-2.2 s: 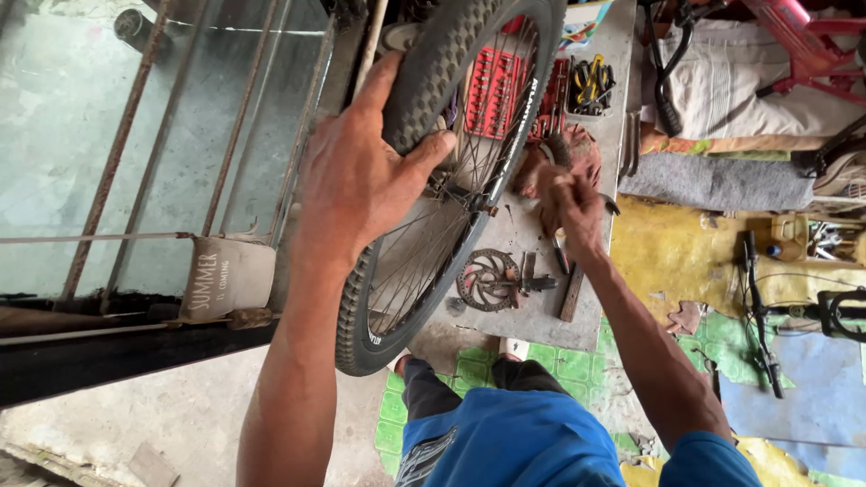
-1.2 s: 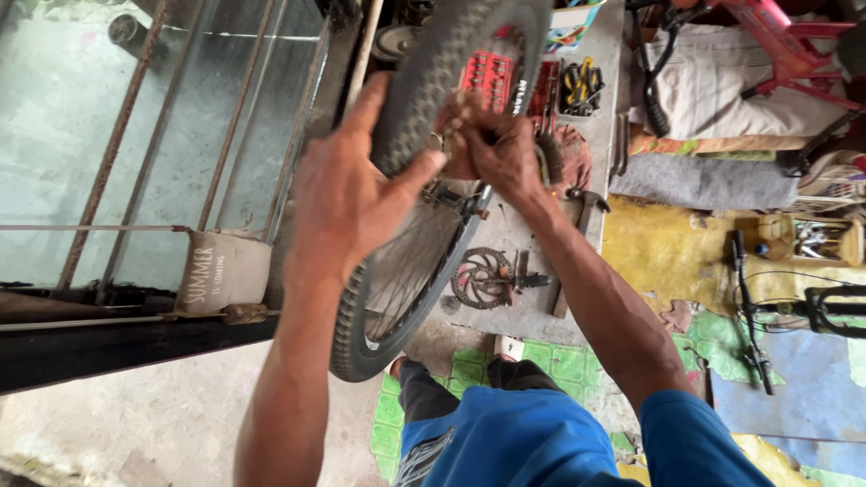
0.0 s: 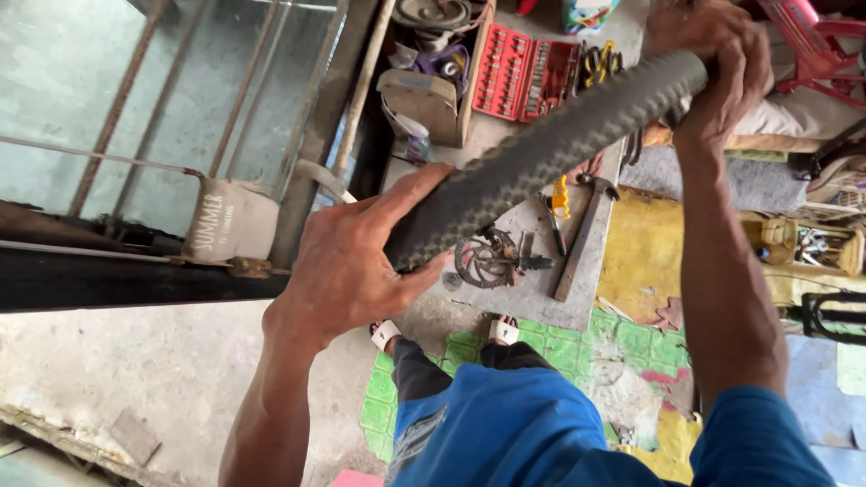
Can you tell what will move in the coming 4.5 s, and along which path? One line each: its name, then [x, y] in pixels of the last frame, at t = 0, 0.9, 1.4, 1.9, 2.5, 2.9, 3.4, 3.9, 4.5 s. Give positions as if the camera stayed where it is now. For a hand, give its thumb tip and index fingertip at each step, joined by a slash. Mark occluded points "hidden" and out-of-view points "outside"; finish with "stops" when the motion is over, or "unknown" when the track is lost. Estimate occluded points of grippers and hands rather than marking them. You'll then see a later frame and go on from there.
bicycle wheel with knobby black tire: [541, 165] [533, 183] [671, 237] [676, 194] [494, 180] [426, 155] [483, 120] [505, 123] [487, 121]
small brown rag: [673, 38] hidden hidden hidden [659, 179] [562, 146] [546, 202] [572, 46] [539, 39]
left hand: [445, 261]/[441, 165] [533, 217]/[508, 146] [697, 154]/[793, 34] [746, 222]/[685, 74] [535, 316]/[531, 177] [422, 206]/[410, 74] [470, 72]/outside [486, 111]/[451, 43] [447, 108]/[413, 52]
right hand: [712, 57]/[717, 34] [680, 205]/[695, 126] [829, 266]/[846, 227] [832, 190]/[828, 172] [595, 79]/[614, 72] [558, 21]/[572, 26] [569, 194]/[555, 179] [602, 9]/[573, 21] [551, 23]/[537, 39]

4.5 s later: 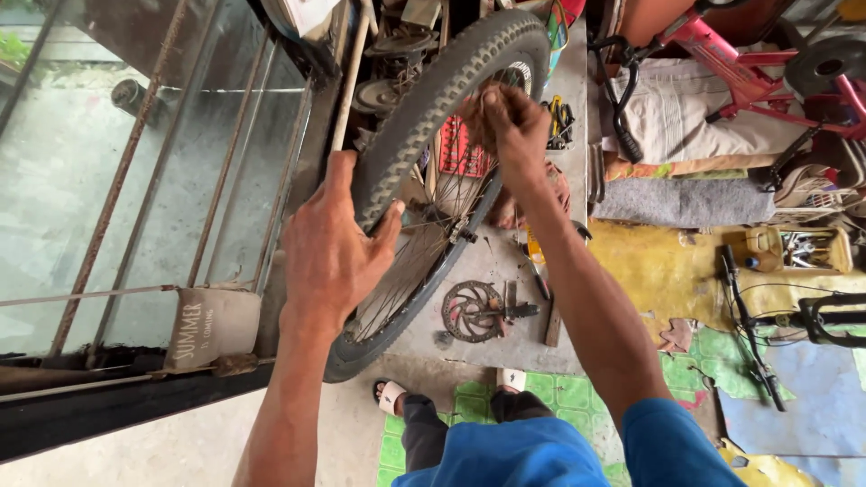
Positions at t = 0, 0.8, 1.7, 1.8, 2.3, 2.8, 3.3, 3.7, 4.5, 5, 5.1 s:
bicycle wheel with knobby black tire: [430, 211] [418, 213] [403, 206] [404, 207] [412, 208] [406, 217] [407, 221] [401, 217] stops
small brown rag: [479, 119] [449, 111] [447, 204] [448, 204] [424, 185] [422, 194] [455, 232] [423, 238] [384, 258] [426, 240] [426, 257]
left hand: [392, 205]/[354, 164] [389, 155]/[332, 118] [387, 156]/[325, 108] [387, 160]/[325, 113] [405, 165]/[339, 118] [403, 168]/[344, 125] [396, 163]/[334, 120] [396, 159]/[332, 116] [394, 158]/[328, 115] [389, 152]/[319, 107] [390, 153]/[322, 109]
right hand: [486, 106]/[477, 119] [446, 110]/[453, 95] [445, 194]/[440, 192] [446, 197]/[442, 190] [414, 188]/[411, 189] [420, 194]/[411, 194] [463, 211]/[459, 204] [426, 224]/[421, 219] [387, 247]/[369, 232] [428, 226]/[420, 217] [435, 236]/[421, 232]

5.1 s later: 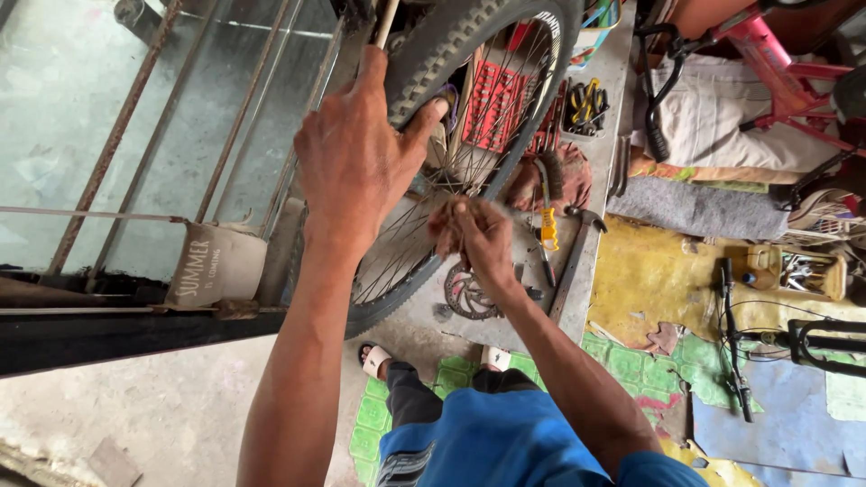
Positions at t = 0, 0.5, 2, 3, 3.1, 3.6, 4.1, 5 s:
small brown rag: [445, 226] [422, 223] [435, 216] [414, 232] [426, 223] [431, 225] [423, 227] [457, 227]
left hand: [439, 107]/[372, 46] [455, 113]/[392, 53] [456, 116]/[399, 60] [451, 110]/[389, 40] [447, 108]/[382, 39] [442, 112]/[383, 53] [428, 113]/[369, 57] [439, 107]/[383, 38]
right hand: [458, 206]/[444, 200] [428, 208]/[416, 190] [435, 229]/[422, 221] [429, 247]/[403, 225] [429, 237]/[405, 218] [427, 229]/[413, 214] [422, 230]/[409, 216] [455, 219]/[463, 208]

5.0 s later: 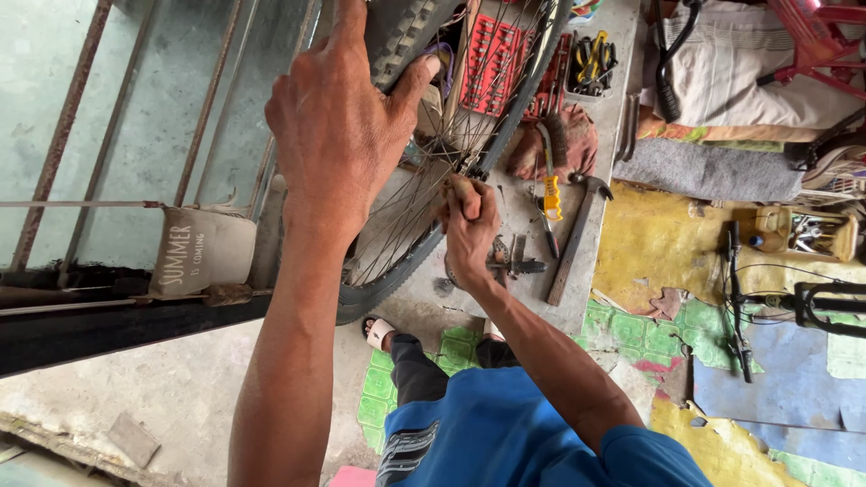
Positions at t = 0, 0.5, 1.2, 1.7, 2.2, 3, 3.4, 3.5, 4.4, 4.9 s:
bicycle wheel with knobby black tire: [436, 149] [439, 139] [421, 147] [423, 152] [429, 150] [435, 149] [428, 146] [419, 147] stops
small brown rag: [455, 200] [442, 204] [384, 250] [415, 223] [423, 207] [429, 213] [374, 266] [419, 234] [401, 248] [430, 238]
left hand: [429, 69]/outside [435, 68]/outside [426, 61]/[367, 3] [426, 59]/[366, 25] [429, 61]/[369, 22] [447, 59]/[387, 5] [428, 48]/[366, 21] [419, 45]/[350, 14] [403, 50]/[337, 25] [404, 48]/[339, 24]
right hand: [452, 192]/[461, 180] [446, 190]/[437, 187] [384, 268]/[381, 259] [408, 228]/[396, 215] [434, 201]/[425, 195] [430, 208]/[427, 206] [380, 260]/[377, 264] [419, 236]/[411, 240] [398, 261]/[383, 245] [443, 229]/[416, 223]

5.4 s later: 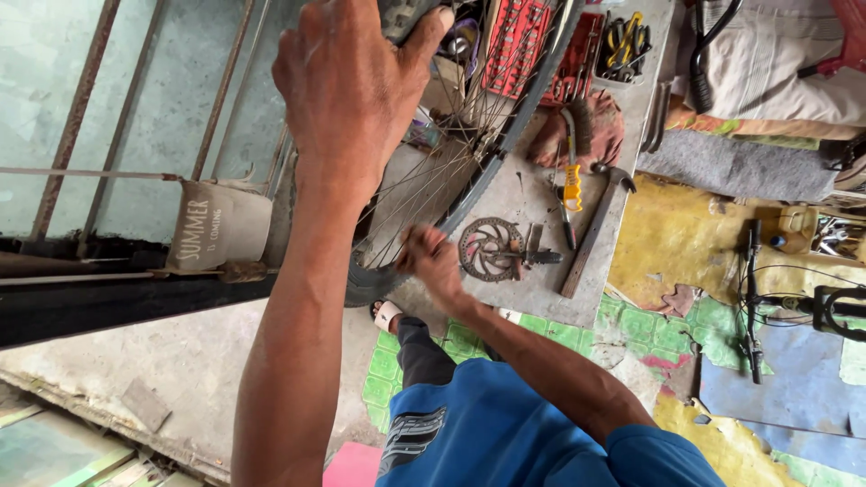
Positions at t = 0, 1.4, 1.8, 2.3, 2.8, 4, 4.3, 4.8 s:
bicycle wheel with knobby black tire: [449, 130] [456, 132] [461, 128] [461, 127] [451, 119] [457, 119] [456, 120] [426, 130]
small brown rag: [414, 248] [437, 209] [467, 186] [467, 186] [446, 226] [454, 204] [446, 221] [445, 203]
left hand: [443, 21]/outside [452, 26]/outside [450, 19]/outside [447, 22]/outside [440, 13]/outside outside [444, 6]/outside [446, 16]/outside
right hand: [408, 242]/[403, 245] [437, 201]/[425, 209] [472, 186]/[475, 162] [469, 171]/[462, 171] [436, 217]/[436, 217] [445, 203]/[444, 192] [448, 210]/[439, 212] [454, 187]/[446, 179]

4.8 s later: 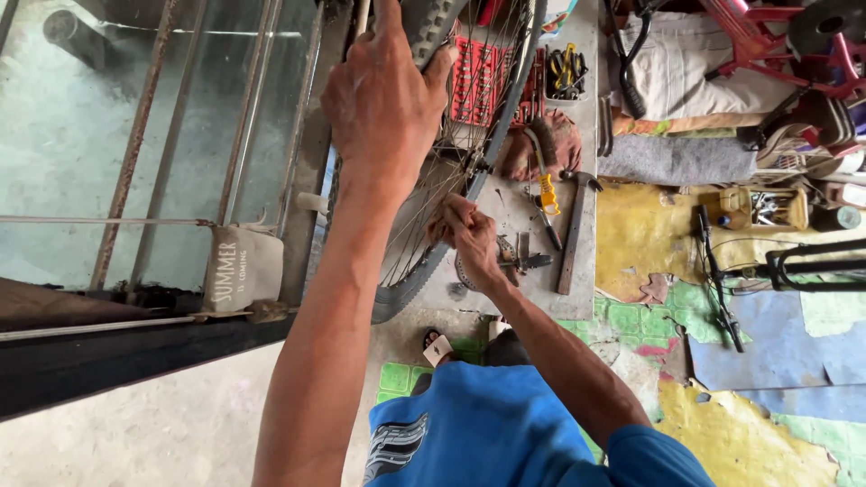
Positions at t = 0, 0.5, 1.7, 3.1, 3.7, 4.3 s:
bicycle wheel with knobby black tire: [440, 146] [419, 146] [433, 120] [427, 121] [428, 119] [420, 119]
small brown rag: [445, 221] [422, 245] [427, 131] [443, 89] [450, 27] [488, 78]
left hand: [448, 50]/outside [412, 55]/[345, 1] [409, 57]/[350, 46] [402, 50]/[340, 36] [392, 67]/[333, 63] [387, 70]/[331, 69]
right hand: [451, 205]/[443, 199] [431, 227]/[428, 222] [438, 130]/[429, 104] [446, 68]/[442, 84] [453, 16]/[446, 22] [489, 61]/[476, 71]

